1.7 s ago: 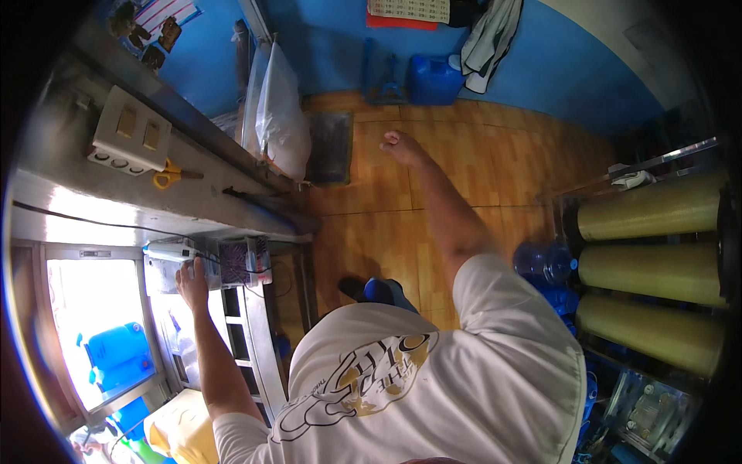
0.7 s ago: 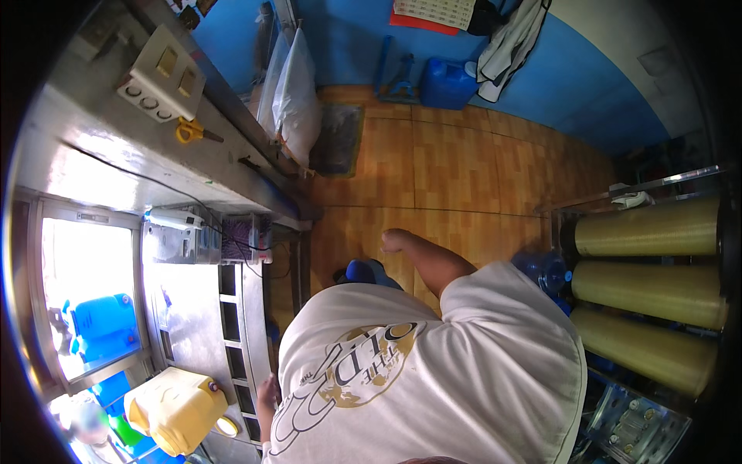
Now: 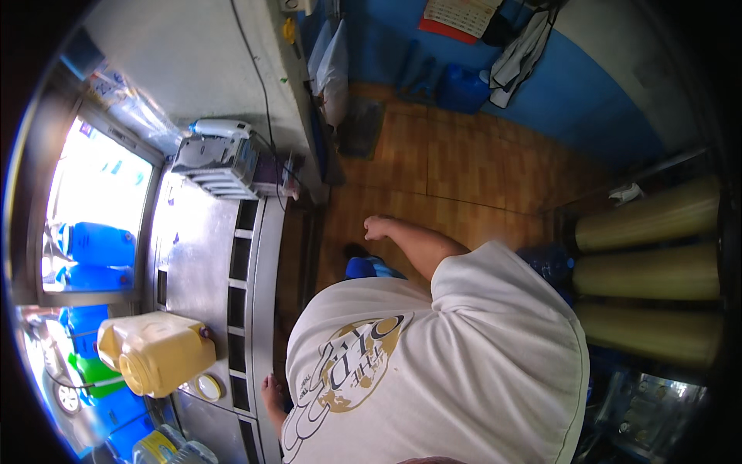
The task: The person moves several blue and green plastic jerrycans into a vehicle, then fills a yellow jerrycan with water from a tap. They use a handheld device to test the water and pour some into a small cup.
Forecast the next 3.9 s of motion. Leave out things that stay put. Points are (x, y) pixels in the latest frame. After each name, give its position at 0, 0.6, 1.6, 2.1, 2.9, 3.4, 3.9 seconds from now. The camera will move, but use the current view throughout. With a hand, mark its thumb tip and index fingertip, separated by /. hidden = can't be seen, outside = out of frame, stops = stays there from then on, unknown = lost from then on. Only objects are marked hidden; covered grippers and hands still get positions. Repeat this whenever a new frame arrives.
yellow jerrycan screw cap: (210, 386) (210, 386) (210, 386) (215, 387) (243, 367) (204, 305) (187, 318)
purple plastic seal strip: hidden hidden (170, 224) (170, 224) (174, 228) (197, 269) (178, 292)
left hand: (271, 374)/(274, 376) (311, 411)/(316, 411) (238, 390)/(232, 395) (233, 379)/(228, 385) (260, 373)/(260, 373) (215, 316)/(211, 310) (182, 347)/(185, 319)
right hand: (367, 240)/(370, 232) (344, 246)/(341, 234) (288, 239)/(289, 233) (273, 219)/(275, 215) (187, 236)/(186, 237) (206, 265)/(207, 265) (190, 297)/(192, 295)

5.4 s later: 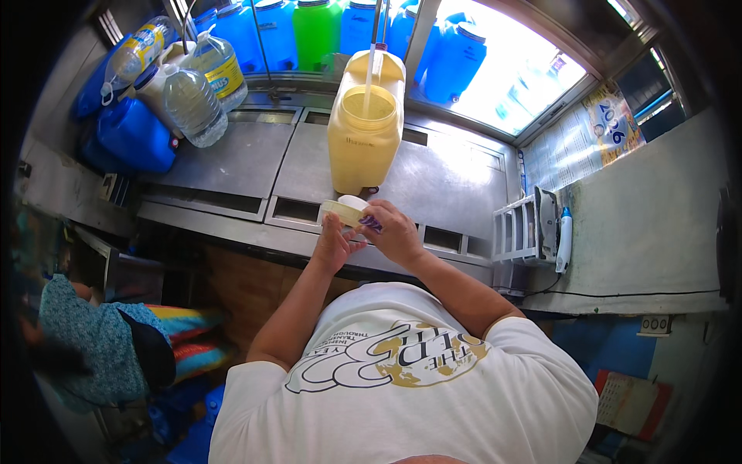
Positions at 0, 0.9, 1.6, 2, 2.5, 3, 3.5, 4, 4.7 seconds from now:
yellow jerrycan screw cap: (341, 215) (336, 227) (345, 227) (353, 227) (343, 225) (325, 222) (334, 236) (371, 222) (363, 186)
translucent white inner lid: (354, 204) (357, 202) (359, 184) (342, 190) (335, 192) (315, 196) (333, 203) (374, 186) (356, 158)
purple plastic seal strip: (370, 223) (384, 218) (382, 205) (362, 205) (358, 209) (385, 192) (381, 210) (394, 179) (432, 168)
left hand: (327, 211)/(348, 207) (308, 195)/(344, 187) (314, 196)/(345, 189) (322, 194)/(355, 189) (311, 194)/(348, 185) (279, 195)/(328, 186) (297, 194)/(347, 187) (350, 181)/(382, 179) (314, 158)/(357, 149)
right hand: (361, 229)/(367, 211) (377, 193)/(377, 189) (382, 181)/(383, 171) (361, 208)/(359, 192) (354, 220)/(352, 199) (400, 180)/(402, 164) (380, 197)/(375, 192) (395, 187)/(390, 177) (440, 140)/(420, 147)

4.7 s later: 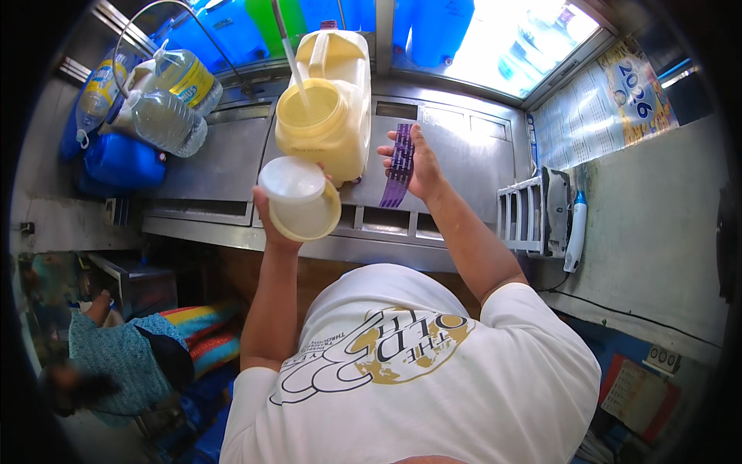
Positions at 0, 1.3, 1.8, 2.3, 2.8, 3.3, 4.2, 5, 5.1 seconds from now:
yellow jerrycan screw cap: (306, 210) (295, 193) (297, 189) (297, 187) (299, 188) (300, 190) (302, 196) stops
translucent white inner lid: (292, 181) (275, 174) (278, 170) (279, 169) (280, 168) (280, 170) (280, 176) stops
left hand: (250, 188)/(304, 159) (239, 187)/(282, 160) (240, 183)/(286, 155) (241, 182)/(287, 153) (243, 182)/(287, 154) (243, 185)/(286, 156) (247, 187)/(282, 161) (252, 188)/(294, 157) (252, 188)/(295, 156)
right hand: (412, 126)/(390, 135) (348, 78)/(351, 75) (376, 87)/(376, 78) (357, 83)/(363, 74) (350, 82)/(352, 76) (349, 83)/(346, 81) (359, 74)/(359, 77) stops

